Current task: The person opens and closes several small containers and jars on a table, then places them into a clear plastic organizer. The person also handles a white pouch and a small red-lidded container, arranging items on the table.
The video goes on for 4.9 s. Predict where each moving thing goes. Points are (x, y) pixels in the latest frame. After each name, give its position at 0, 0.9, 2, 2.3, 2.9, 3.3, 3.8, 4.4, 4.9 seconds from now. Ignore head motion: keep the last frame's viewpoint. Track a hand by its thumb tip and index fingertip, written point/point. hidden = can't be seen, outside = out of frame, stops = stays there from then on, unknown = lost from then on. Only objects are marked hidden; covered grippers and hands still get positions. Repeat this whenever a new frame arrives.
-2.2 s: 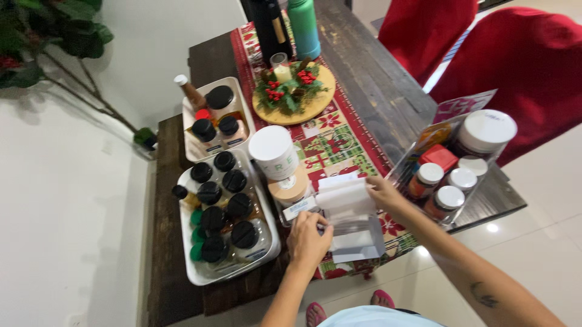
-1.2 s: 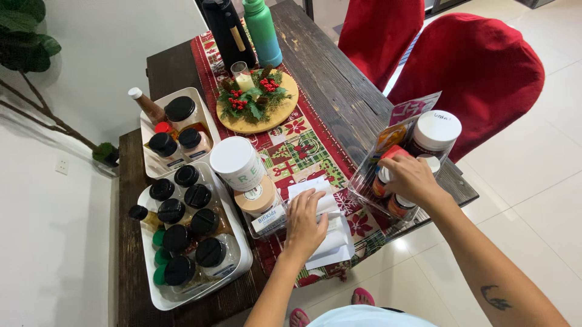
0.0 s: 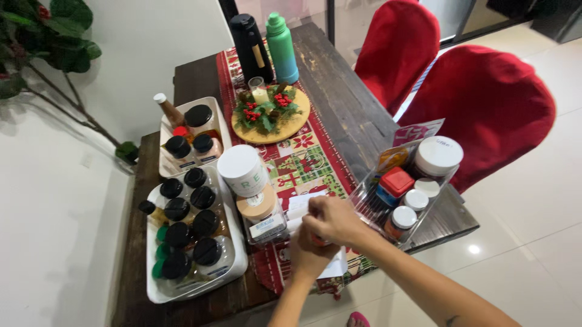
small orange-label pill bottle with white cap: (318, 236) (289, 225) (272, 272) (278, 252) (279, 251) (268, 246) (267, 241) (281, 239) (271, 268)
left hand: (344, 235)/(326, 219) (315, 235)/(306, 221) (287, 289)/(299, 264) (296, 275)/(298, 244) (291, 274)/(296, 235) (289, 256)/(278, 229) (288, 250)/(277, 225) (299, 262)/(292, 227) (282, 253)/(307, 264)
right hand: (305, 219)/(315, 215) (276, 208)/(289, 209) (298, 267)/(276, 249) (288, 260)/(273, 230) (296, 240)/(279, 218) (308, 236)/(296, 213) (320, 231)/(312, 207) (300, 246)/(285, 218) (305, 250)/(280, 234)

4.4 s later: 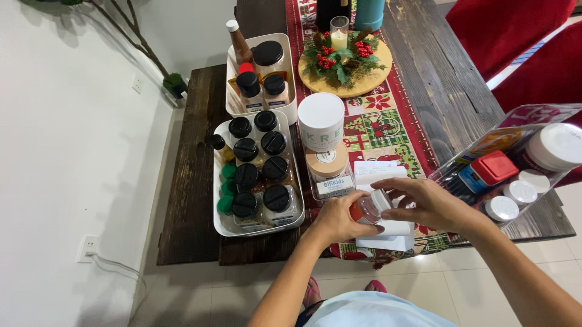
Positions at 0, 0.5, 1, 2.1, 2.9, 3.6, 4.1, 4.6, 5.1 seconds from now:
small orange-label pill bottle with white cap: (367, 208) (358, 236) (360, 234) (365, 219) (358, 228) (334, 215) (340, 215) stops
small orange-label pill bottle with white cap: (497, 210) (497, 210) (497, 210) (497, 210) (497, 210) (497, 210) (487, 211) (491, 195) (442, 203)
left hand: (379, 235)/(369, 197) (368, 224)/(388, 239) (367, 222)/(388, 241) (381, 229)/(372, 207) (373, 233)/(375, 222) (353, 222)/(334, 202) (356, 233)/(320, 203) (439, 220)/(429, 181) (448, 200)/(424, 179)
right hand: (387, 219)/(371, 187) (396, 225)/(371, 204) (400, 223)/(376, 201) (380, 203)/(364, 180) (366, 209)/(361, 199) (390, 225)/(387, 200) (475, 219)/(482, 195) (459, 205)/(476, 180) (415, 181)/(431, 175)

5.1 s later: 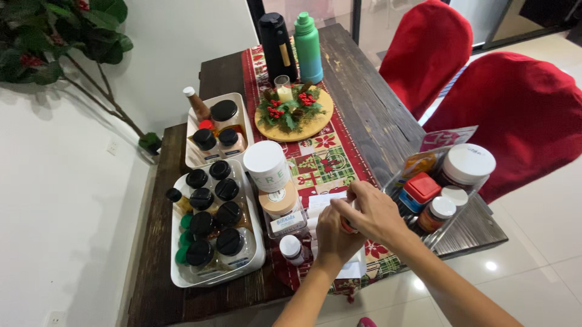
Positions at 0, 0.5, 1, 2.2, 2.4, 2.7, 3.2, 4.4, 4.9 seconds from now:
small orange-label pill bottle with white cap: (349, 221) (344, 237) (337, 225) (322, 238) (321, 237) (313, 250) (320, 233) (309, 250) (319, 243)
left hand: (372, 218)/(351, 202) (351, 259)/(356, 241) (347, 247)/(340, 220) (336, 259)/(338, 222) (334, 258)/(340, 228) (319, 256)/(339, 256) (335, 256)/(336, 219) (325, 248)/(340, 248) (339, 248)/(340, 233)
right hand: (339, 204)/(354, 198) (344, 228)/(347, 219) (336, 213)/(359, 213) (347, 232)/(330, 214) (350, 235)/(330, 217) (352, 235)/(331, 218) (358, 222)/(343, 196) (346, 234)/(324, 218) (337, 200)/(345, 210)

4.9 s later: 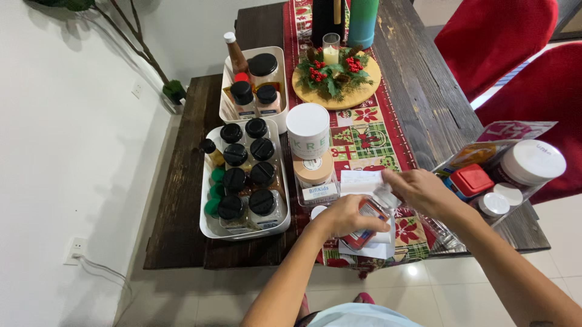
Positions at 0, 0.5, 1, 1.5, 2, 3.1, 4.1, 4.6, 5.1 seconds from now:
small orange-label pill bottle with white cap: (366, 223) (363, 213) (364, 201) (359, 202) (367, 191) (357, 175) (353, 149) stops
small orange-label pill bottle with white cap: (490, 207) (490, 207) (490, 207) (490, 207) (490, 207) (490, 207) (490, 207) (490, 207) (470, 208)
left hand: (383, 231)/(382, 215) (377, 223)/(371, 205) (377, 218)/(366, 195) (375, 213)/(368, 188) (373, 210)/(360, 183) (367, 195)/(355, 166) (336, 194)/(332, 177) (351, 195)/(350, 179) (389, 194)/(391, 181)
right hand: (383, 180)/(385, 192) (373, 179)/(375, 183) (375, 182)/(366, 177) (379, 188)/(363, 167) (371, 168)/(371, 166) (362, 174)/(354, 151) (351, 152)/(354, 135) (367, 157)/(373, 136) (460, 207)/(481, 189)

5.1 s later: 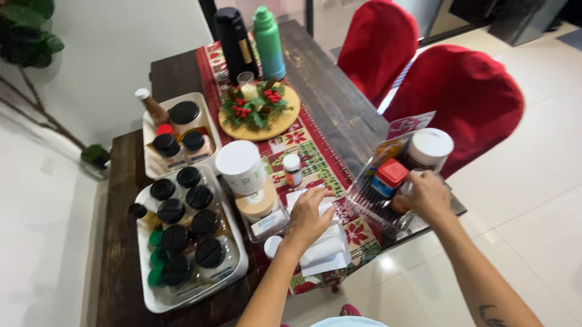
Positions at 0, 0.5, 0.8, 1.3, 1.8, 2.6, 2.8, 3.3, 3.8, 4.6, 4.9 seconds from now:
small orange-label pill bottle with white cap: (403, 200) (363, 185) (335, 207) (316, 225) (316, 226) (305, 232) (305, 232) (300, 245) (301, 241) (304, 246) (301, 249)
left hand: (334, 209)/(332, 196) (369, 211)/(348, 173) (347, 207)/(328, 187) (331, 239)/(323, 221) (330, 248)/(324, 224) (318, 254)/(312, 228) (316, 251)/(309, 228) (313, 264)/(318, 235) (318, 264)/(322, 225) (317, 261)/(322, 236) (314, 253)/(323, 248)
right hand: (398, 200)/(409, 180) (354, 200)/(366, 172) (323, 202)/(334, 189) (313, 216)/(318, 205) (323, 212)/(335, 205) (314, 225)/(314, 205) (310, 225)/(324, 222) (331, 228)/(310, 205) (344, 231)/(325, 204) (327, 237)/(307, 211) (329, 237)/(305, 216)

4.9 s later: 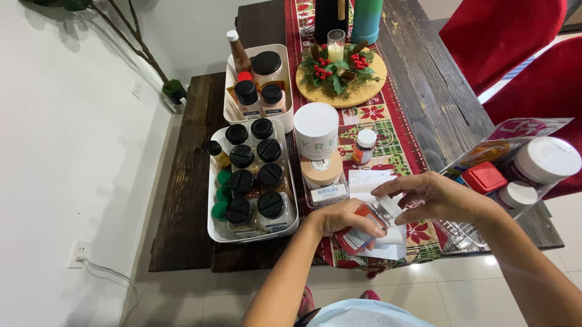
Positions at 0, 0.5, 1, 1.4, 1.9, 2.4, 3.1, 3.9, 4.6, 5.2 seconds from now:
small orange-label pill bottle with white cap: (335, 221) (335, 221) (335, 221) (335, 221) (335, 221) (335, 221) (342, 214) (370, 111) (373, 112) (377, 114)
small orange-label pill bottle with white cap: (366, 227) (374, 226) (377, 212) (373, 200) (370, 200) (391, 154) (383, 144) stops
white supplement bottle: (516, 196) (516, 196) (516, 196) (516, 196) (516, 196) (516, 196) (516, 196) (516, 196) (500, 185) (432, 178)
left hand: (376, 234)/(383, 231) (390, 239)/(386, 225) (389, 230)/(382, 210) (388, 219)/(372, 201) (386, 209)/(381, 198) (374, 202)/(354, 161) (342, 228)/(343, 204) (365, 110)/(370, 101) (381, 121)/(384, 78) (436, 210)/(421, 159)
right hand: (396, 223)/(374, 195) (399, 187)/(391, 195) (391, 183)/(382, 181) (380, 182)/(378, 175) (380, 179)/(371, 174) (395, 146)/(397, 132) (377, 147)/(385, 129) (452, 181)/(462, 164) (490, 184)/(523, 178) (450, 173)/(448, 155)

